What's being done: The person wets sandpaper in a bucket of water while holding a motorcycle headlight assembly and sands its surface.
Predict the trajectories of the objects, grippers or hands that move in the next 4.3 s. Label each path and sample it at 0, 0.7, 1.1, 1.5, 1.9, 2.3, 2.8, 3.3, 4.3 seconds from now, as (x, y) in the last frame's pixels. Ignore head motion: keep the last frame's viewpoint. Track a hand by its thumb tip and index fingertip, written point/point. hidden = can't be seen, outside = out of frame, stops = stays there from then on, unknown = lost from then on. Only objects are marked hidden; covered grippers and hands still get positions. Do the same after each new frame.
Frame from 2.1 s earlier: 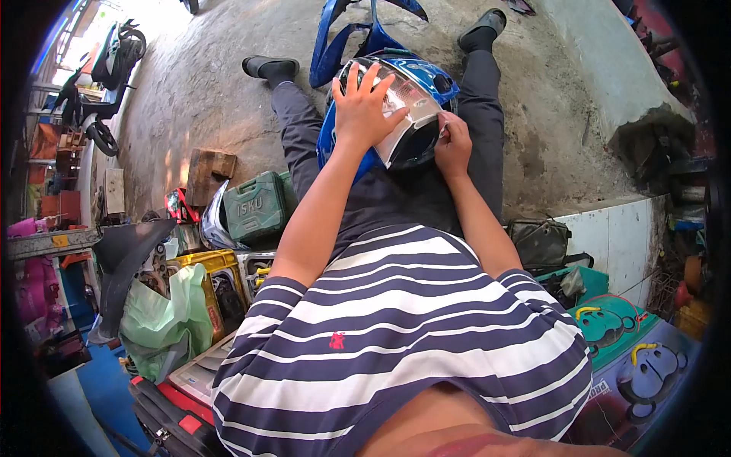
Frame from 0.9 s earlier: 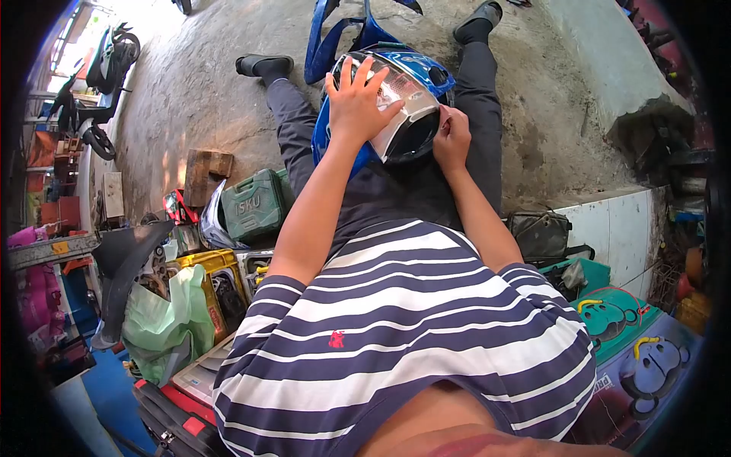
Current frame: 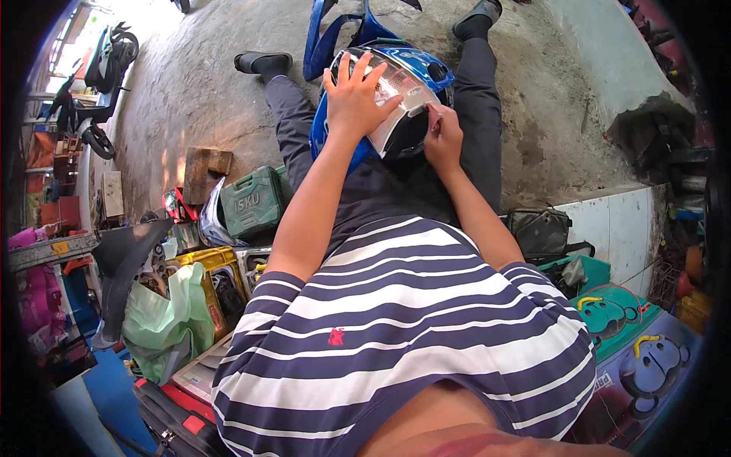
reddish-brown sandpaper piece: (434, 119) (435, 113) (431, 118) (421, 120) (414, 123) (415, 123) (439, 115) (430, 116) (432, 116)
right hand: (436, 118)/(434, 104) (433, 116)/(429, 105) (432, 117)/(428, 105) (422, 122)/(418, 110) (421, 122)/(416, 111) (419, 123)/(414, 111) (440, 118)/(438, 106) (431, 117)/(428, 106) (432, 116)/(428, 105)

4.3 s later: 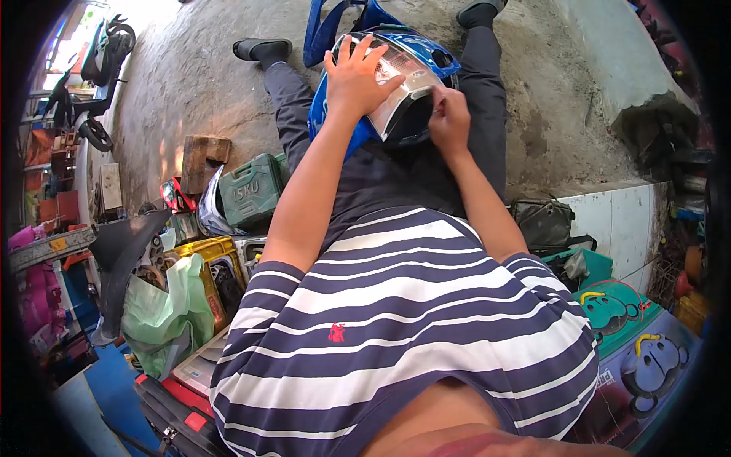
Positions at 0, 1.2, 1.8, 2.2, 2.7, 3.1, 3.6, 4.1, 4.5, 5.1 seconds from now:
reddish-brown sandpaper piece: (437, 103) (445, 101) (418, 106) (422, 109) (443, 95) (408, 118) (432, 108) (453, 93) (423, 107) (457, 57)
right hand: (438, 103)/(434, 92) (441, 101)/(440, 91) (422, 105)/(415, 95) (424, 109)/(419, 98) (440, 99)/(438, 87) (410, 114)/(404, 99) (419, 106)/(420, 96) (441, 90)/(444, 83) (404, 108)/(404, 97) (445, 53)/(443, 41)

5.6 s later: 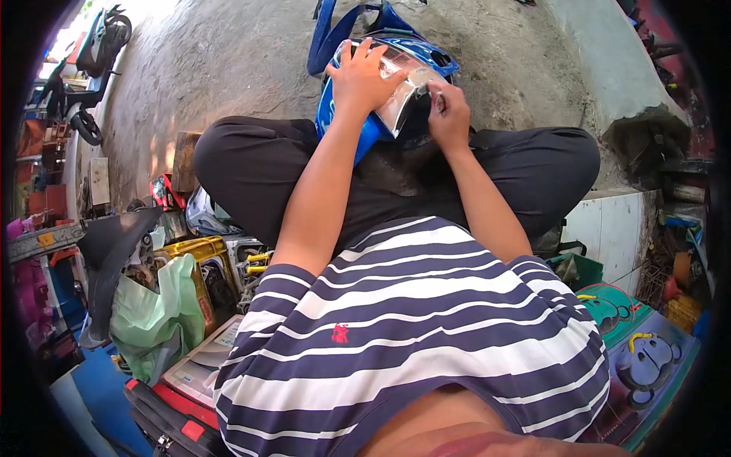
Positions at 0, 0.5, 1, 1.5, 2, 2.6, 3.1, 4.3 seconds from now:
reddish-brown sandpaper piece: (439, 101) (440, 101) (426, 112) (456, 94) (490, 81) (472, 74) (473, 76) (462, 78)
left hand: (402, 75)/(382, 46) (406, 78)/(385, 48) (406, 77)/(385, 49) (405, 77)/(385, 48) (405, 77)/(385, 48) (371, 62)/(346, 46) (372, 61)/(345, 45) (383, 68)/(355, 47)
right hand: (433, 95)/(432, 84) (431, 103)/(428, 84) (426, 109)/(421, 93) (443, 100)/(440, 85) (473, 77)/(479, 73) (453, 72)/(463, 65) (453, 76)/(462, 67) (455, 76)/(456, 74)

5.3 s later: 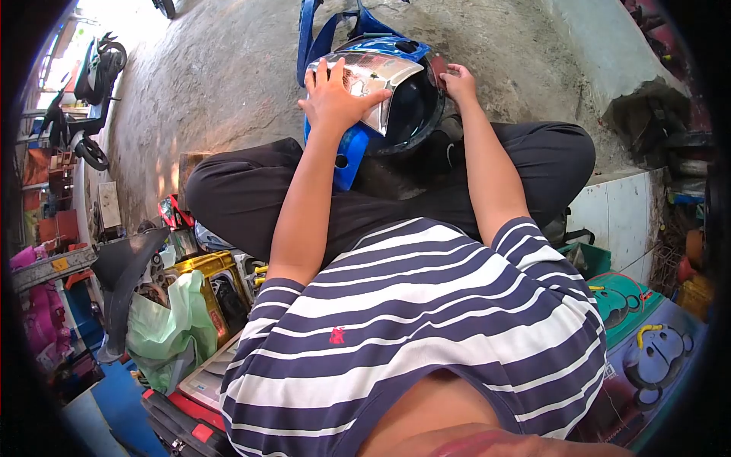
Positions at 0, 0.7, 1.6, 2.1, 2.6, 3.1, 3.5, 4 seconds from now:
motorcycle headlight assembly with blue cowl: (363, 90) (365, 90) (355, 82) (344, 72) (341, 76) (339, 69) (338, 66) (332, 67)
left hand: (388, 97)/(339, 60) (389, 102)/(347, 62) (377, 105)/(323, 57) (358, 102)/(325, 61) (355, 103)/(350, 65) stops
right hand: (437, 71)/(446, 66) (421, 66)/(414, 70) (420, 62)/(408, 62) (405, 60)/(388, 67) (404, 75)/(401, 83) (400, 109)/(400, 115) (394, 124)/(397, 131) (371, 65)/(366, 75)

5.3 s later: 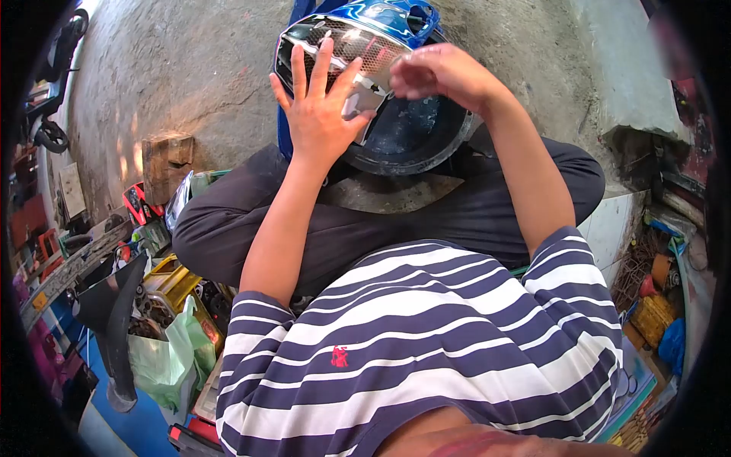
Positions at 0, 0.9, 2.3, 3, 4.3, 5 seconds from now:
left hand: (368, 113)/(364, 66) (379, 115)/(389, 74) (381, 111)/(381, 72) (388, 110)/(363, 52) stops
right hand: (405, 56)/(394, 73) (399, 122)/(398, 132) (403, 105)/(397, 119) (381, 40)/(375, 53) (394, 53)/(388, 65) (419, 121)/(419, 119)

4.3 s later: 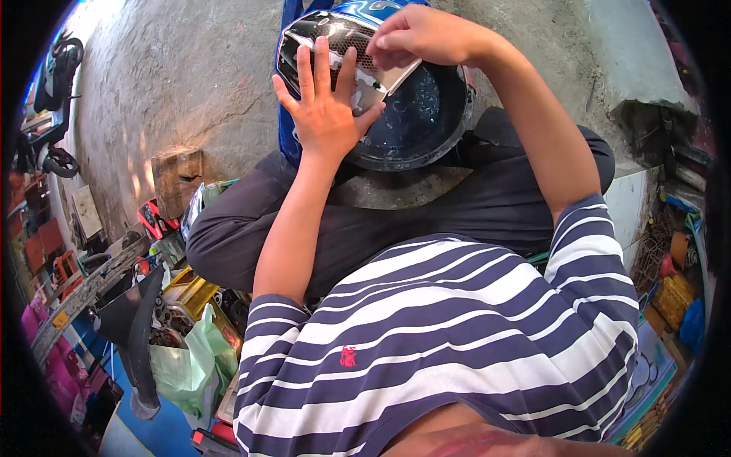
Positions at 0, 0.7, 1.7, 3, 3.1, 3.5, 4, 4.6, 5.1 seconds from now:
motorcycle headlight assembly with blue cowl: (348, 62) (348, 60) (349, 58) (348, 60) (349, 58) (342, 59) (338, 59) (372, 44) (370, 48)
left hand: (383, 104)/(352, 51) (380, 105)/(355, 51) (378, 105)/(353, 52) (378, 108)/(352, 52) (381, 108)/(352, 51) (376, 106)/(338, 46) (364, 109)/(327, 53) (391, 104)/(346, 26) (373, 79)/(343, 40)
right hand: (380, 48)/(376, 61) (422, 113)/(422, 111) (401, 51)/(404, 57) (422, 42)/(408, 36) (443, 50)/(432, 45) (423, 53)/(416, 51) (402, 47)/(387, 41) (457, 34)/(438, 25) (431, 39)/(420, 45)

